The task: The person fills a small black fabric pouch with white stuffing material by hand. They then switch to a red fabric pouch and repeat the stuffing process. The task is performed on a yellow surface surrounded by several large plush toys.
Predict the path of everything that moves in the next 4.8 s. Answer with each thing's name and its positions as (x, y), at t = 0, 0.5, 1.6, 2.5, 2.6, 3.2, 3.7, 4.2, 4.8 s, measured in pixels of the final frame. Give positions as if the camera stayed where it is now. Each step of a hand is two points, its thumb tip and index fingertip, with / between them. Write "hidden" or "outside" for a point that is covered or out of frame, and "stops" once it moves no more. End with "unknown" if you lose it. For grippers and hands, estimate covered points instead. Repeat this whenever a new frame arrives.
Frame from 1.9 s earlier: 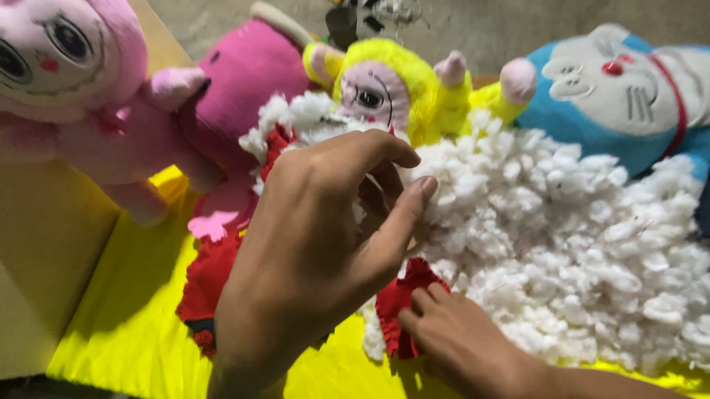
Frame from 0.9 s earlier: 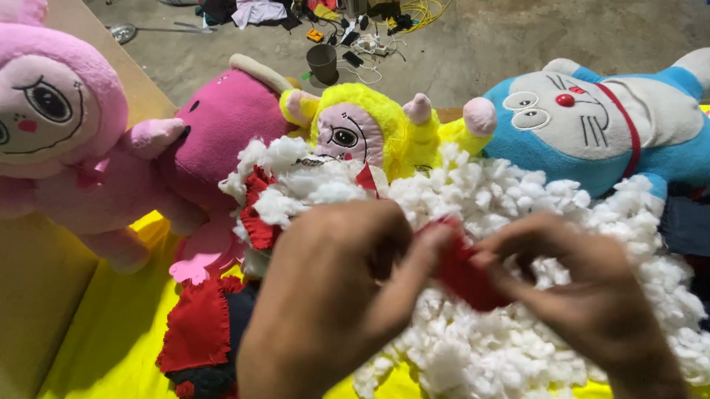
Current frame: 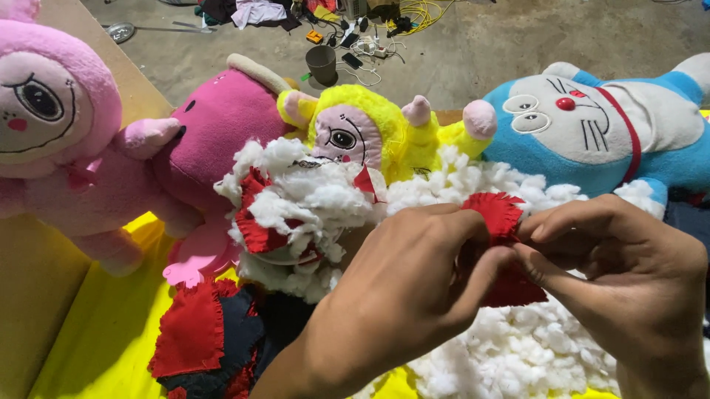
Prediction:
red fabric pouch: (499, 246) (497, 247) (506, 285) (511, 271) (513, 273) (503, 345) (516, 272) (518, 273) (457, 223)
left hand: (499, 261)/(472, 270) (488, 255)/(474, 253) (476, 330)/(488, 282) (498, 310)/(514, 271) (515, 295)/(556, 224) (504, 296)/(515, 289) (477, 316)/(501, 228) (498, 311)/(506, 225) (431, 257)/(439, 179)
right hand: (525, 265)/(545, 240) (519, 304)/(493, 279) (547, 316)/(537, 309) (549, 307)/(524, 296) (549, 308)/(557, 314) (552, 356)/(517, 324) (552, 315)/(534, 288) (538, 318)/(544, 309) (464, 322)/(474, 292)

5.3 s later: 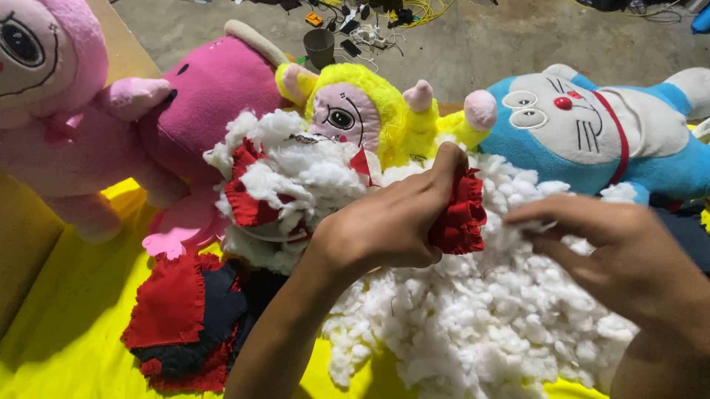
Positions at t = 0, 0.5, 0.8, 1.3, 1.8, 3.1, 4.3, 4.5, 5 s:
red fabric pouch: (460, 215) (475, 224) (477, 230) (471, 245) (478, 235) (493, 242) (496, 236) (497, 233) (483, 248)
small tuft of white stuffing: (508, 236) (513, 235) (510, 224) (490, 234) hidden (542, 217) (546, 208) (549, 211) (545, 200)
left hand: (429, 247)/(456, 164) (442, 264)/(474, 151) (438, 267)/(479, 168) (439, 269)/(478, 169) (457, 251)/(476, 193) (524, 248)/(516, 249) (511, 213)/(536, 198) (508, 211)/(533, 197) (513, 224)/(538, 209)
right hand: (536, 251)/(509, 221) (541, 257)/(537, 225) (528, 258)/(544, 231) (507, 263)/(497, 238) (505, 267)/(495, 234) (532, 270)/(526, 245) (558, 242)/(561, 197) (557, 243)/(554, 208) (531, 275)/(518, 243)

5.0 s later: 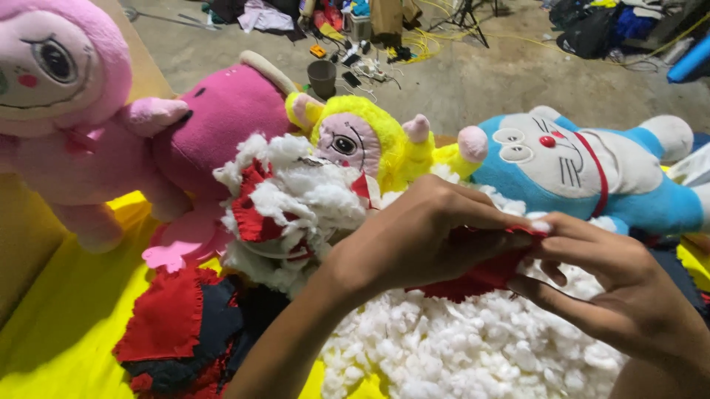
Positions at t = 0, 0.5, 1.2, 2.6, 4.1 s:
red fabric pouch: (483, 267) (501, 269) (520, 268) (532, 265) (495, 275)
small tuft of white stuffing: (540, 226) hidden hidden (513, 238) (526, 253)
left hand: (510, 245)/(533, 232) (503, 241)/(516, 236) (505, 242)/(531, 234) (506, 260)/(528, 244) (501, 266)/(537, 254)
right hand: (528, 296)/(516, 266) (551, 278)/(540, 245) (542, 294)/(563, 239) (541, 286)/(537, 257) (480, 334)/(463, 264)

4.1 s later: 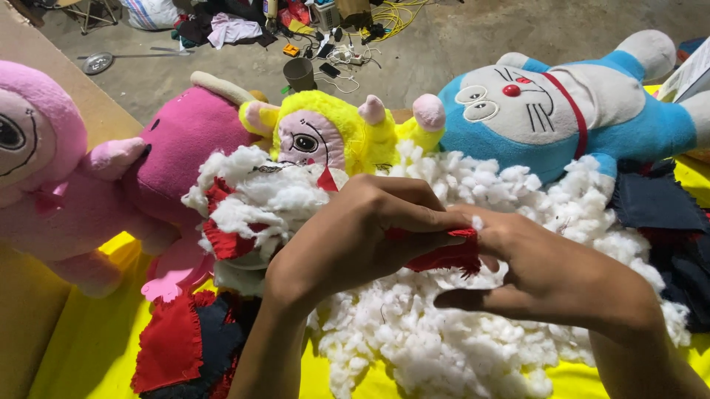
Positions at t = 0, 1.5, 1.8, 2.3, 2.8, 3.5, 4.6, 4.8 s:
red fabric pouch: (444, 252) (432, 245) (438, 245) (426, 263) (440, 276) (466, 302) (442, 260) (458, 237)
left hand: (442, 243)/(471, 224) (432, 224)/(450, 204) (432, 225)/(453, 205) (436, 233)/(451, 219) (442, 247)/(462, 232) (467, 274)/(500, 267) (408, 308)/(406, 249) (400, 284)/(400, 258)
right hand: (443, 313)/(419, 245) (485, 280)/(469, 178) (478, 293)/(456, 170) (448, 364)/(442, 173) (486, 317)/(534, 174) (460, 345)/(430, 296) (456, 300)/(436, 268) (477, 275)/(452, 234)

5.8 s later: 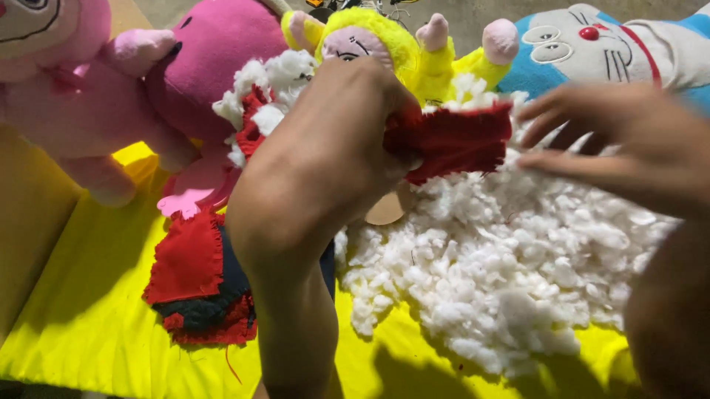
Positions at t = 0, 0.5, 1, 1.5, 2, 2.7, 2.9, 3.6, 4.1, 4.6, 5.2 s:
red fabric pouch: (453, 143) (441, 137) (492, 131) (490, 153) (486, 143) (496, 116) (492, 119) (513, 131) (516, 117) (514, 123) (510, 138)
small tuft of white stuffing: hidden hidden (542, 108) (530, 122) hidden hidden hidden hidden hidden hidden hidden
left hand: (402, 165)/(408, 120) (410, 156)/(423, 130) (465, 144)/(452, 141) (474, 136)/(489, 130) (493, 112)/(521, 106) (469, 153)/(502, 95) (467, 143)/(502, 77) (480, 166)/(522, 88) (483, 155)/(512, 77) (482, 159)/(518, 84) (477, 168)/(509, 100)
right hand: (536, 172)/(525, 126) (498, 160)/(483, 148) (552, 133)/(537, 96) (560, 150)/(545, 116) (520, 175)/(498, 143) (529, 173)/(506, 123) (513, 193)/(509, 152) (538, 195)/(524, 173) (546, 185)/(525, 133) (533, 198)/(515, 163) (510, 206)/(511, 173)

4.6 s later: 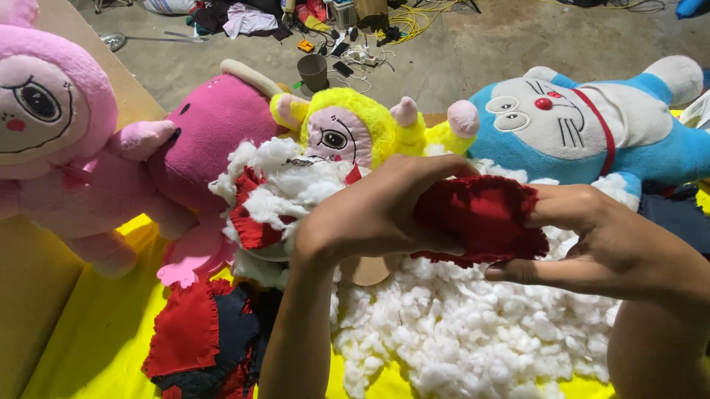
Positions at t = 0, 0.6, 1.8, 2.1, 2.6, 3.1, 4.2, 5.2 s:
red fabric pouch: (480, 218) (478, 233) (476, 222) (474, 229) (482, 222) (493, 212) (484, 210) (429, 185)
left hand: (453, 254)/(480, 191) (450, 259)/(474, 201) (443, 260)/(475, 176) (444, 260)/(476, 175) (445, 254)/(479, 171) (452, 240)/(478, 165) (443, 246)/(471, 174) (396, 202)/(404, 180)
right hand: (504, 284)/(485, 251) (481, 296)/(482, 262) (510, 271)/(499, 235) (477, 291)/(467, 258) (487, 293)/(458, 233) (507, 270)/(485, 238) (523, 267)/(490, 214) (488, 227)/(492, 199)

